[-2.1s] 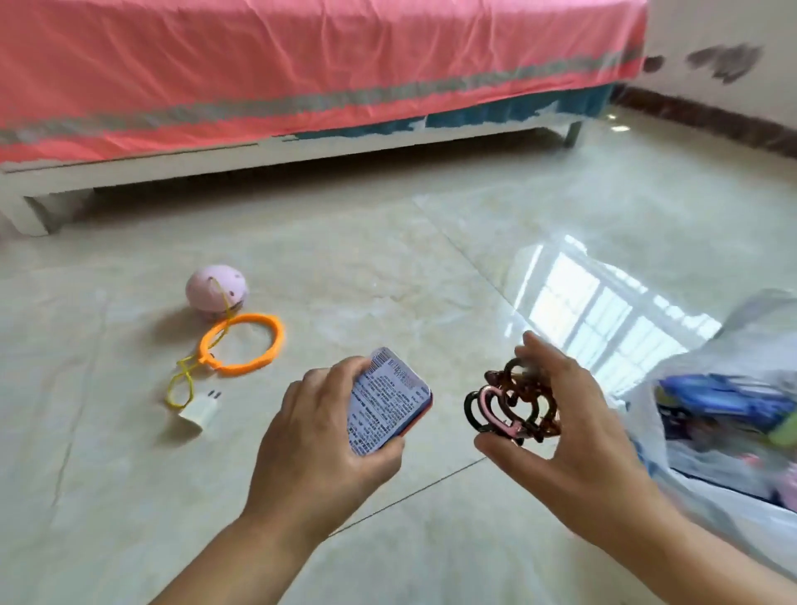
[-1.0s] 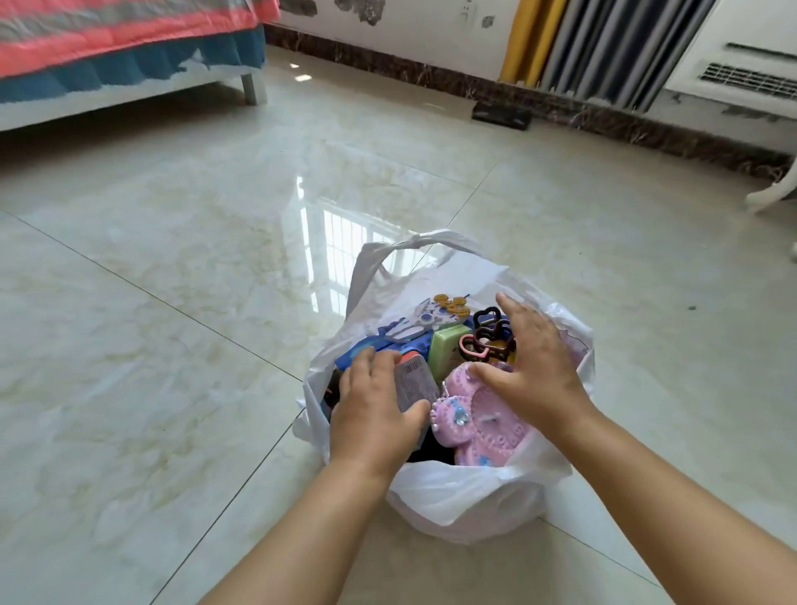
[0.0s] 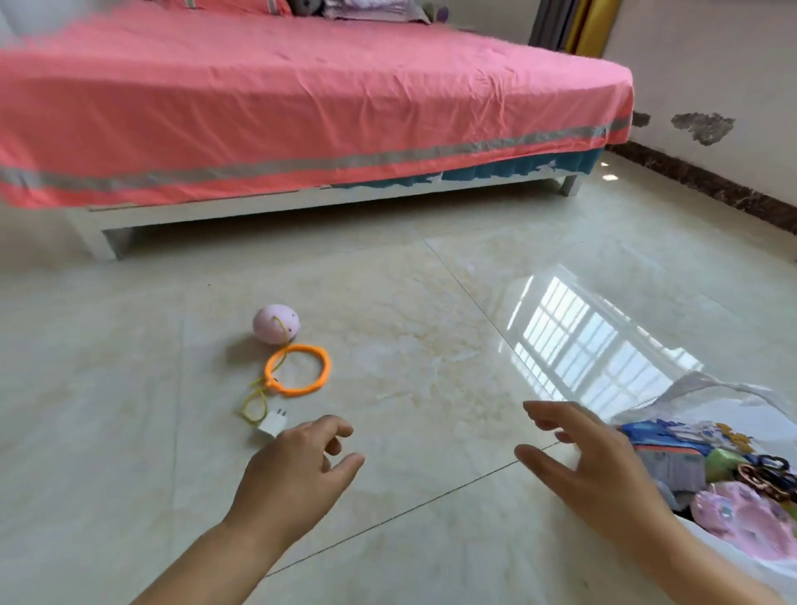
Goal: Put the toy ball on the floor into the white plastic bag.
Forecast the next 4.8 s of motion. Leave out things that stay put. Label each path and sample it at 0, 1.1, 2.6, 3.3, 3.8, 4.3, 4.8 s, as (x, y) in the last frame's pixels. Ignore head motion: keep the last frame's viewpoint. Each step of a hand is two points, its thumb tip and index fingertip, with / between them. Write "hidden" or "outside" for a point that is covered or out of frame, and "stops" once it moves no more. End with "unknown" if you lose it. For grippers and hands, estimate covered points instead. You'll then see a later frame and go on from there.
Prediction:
pink skip ball with yellow cord and orange ring: (276, 324) (276, 324) (276, 324) (306, 342) (330, 333) (330, 329) (320, 326)
white plug charger: (273, 423) (273, 423) (235, 373) (251, 378) (252, 383) (251, 378) (250, 368)
left hand: (366, 451)/(359, 430) (170, 352)/(162, 348) (248, 376)/(226, 347) (262, 381)/(245, 352) (263, 387)/(246, 355) (263, 381)/(245, 351) (261, 373)/(247, 342)
right hand: (514, 452)/(518, 408) (292, 308)/(290, 285) (268, 357)/(270, 338) (305, 432)/(316, 374) (300, 394)/(311, 370) (306, 375)/(306, 370) (325, 355)/(312, 351)

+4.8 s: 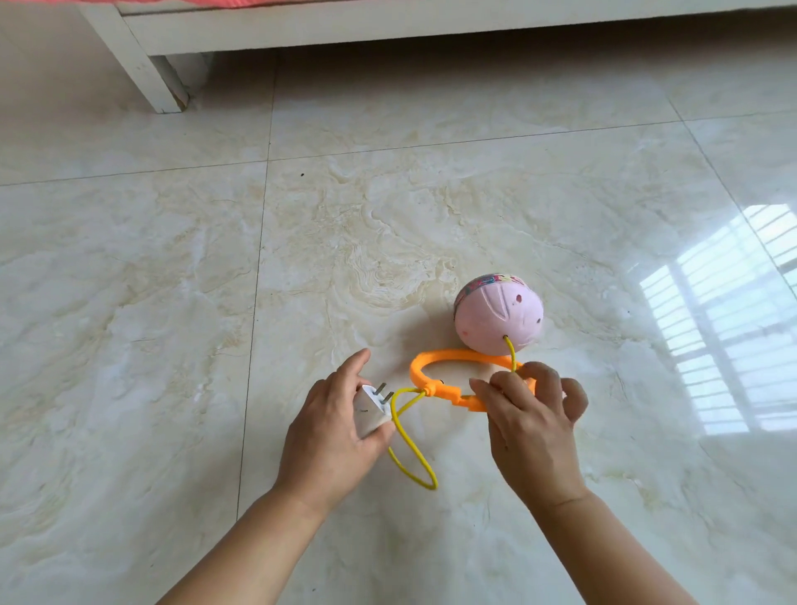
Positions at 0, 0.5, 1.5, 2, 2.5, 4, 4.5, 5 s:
pink skip ball with yellow cord and orange ring: (498, 314) (698, 363) hidden hidden hidden hidden hidden hidden
white plug charger: (371, 409) (379, 406) hidden hidden hidden outside stops
left hand: (389, 419)/(367, 346) (428, 427)/(389, 271) unknown
right hand: (511, 399)/(485, 382) (688, 473)/(598, 407) unknown

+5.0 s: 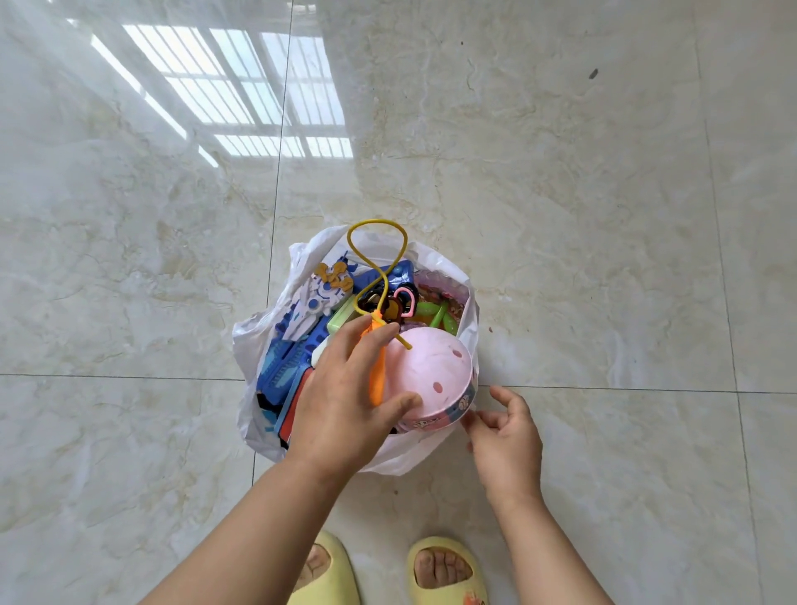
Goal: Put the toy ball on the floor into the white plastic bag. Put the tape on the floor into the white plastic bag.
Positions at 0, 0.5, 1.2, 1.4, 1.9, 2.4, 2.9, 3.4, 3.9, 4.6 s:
pink skip ball with yellow cord and orange ring: (431, 377) (451, 373) (449, 404) (443, 408) stops
left hand: (421, 396)/(400, 322) (475, 423)/(432, 329) (418, 432)/(440, 369) (400, 419)/(404, 358) outside/(151, 475) unknown
right hand: (458, 406)/(486, 384) (466, 419)/(491, 391) (500, 480)/(520, 434) (519, 463)/(543, 429) outside/(449, 537) unknown

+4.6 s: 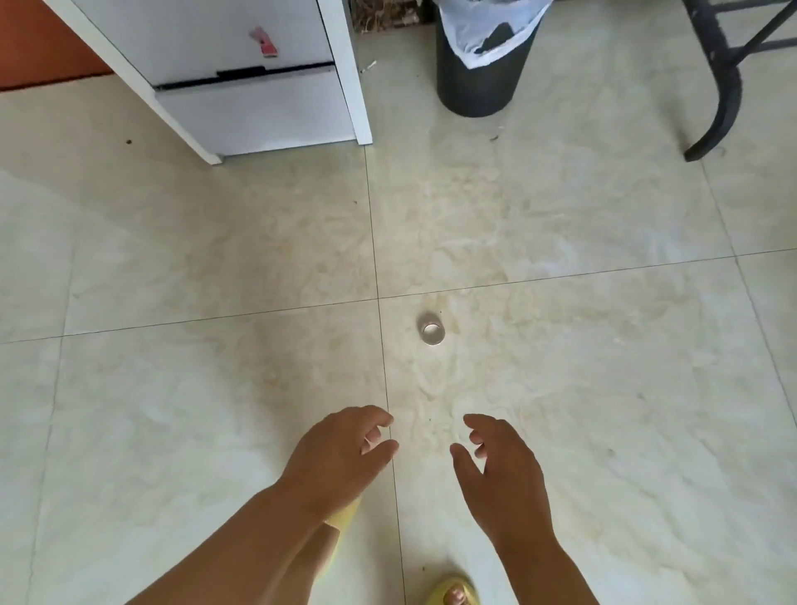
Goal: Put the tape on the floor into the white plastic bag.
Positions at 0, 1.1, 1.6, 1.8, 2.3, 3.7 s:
small roll of tape: (431, 329) (448, 361) (784, 436) hidden hidden hidden
left hand: (396, 438)/(399, 419) (405, 384)/(408, 374) (525, 392)/(550, 363) outside unknown
right hand: (455, 443)/(458, 415) (438, 372)/(443, 369) (664, 452)/(740, 461) unknown

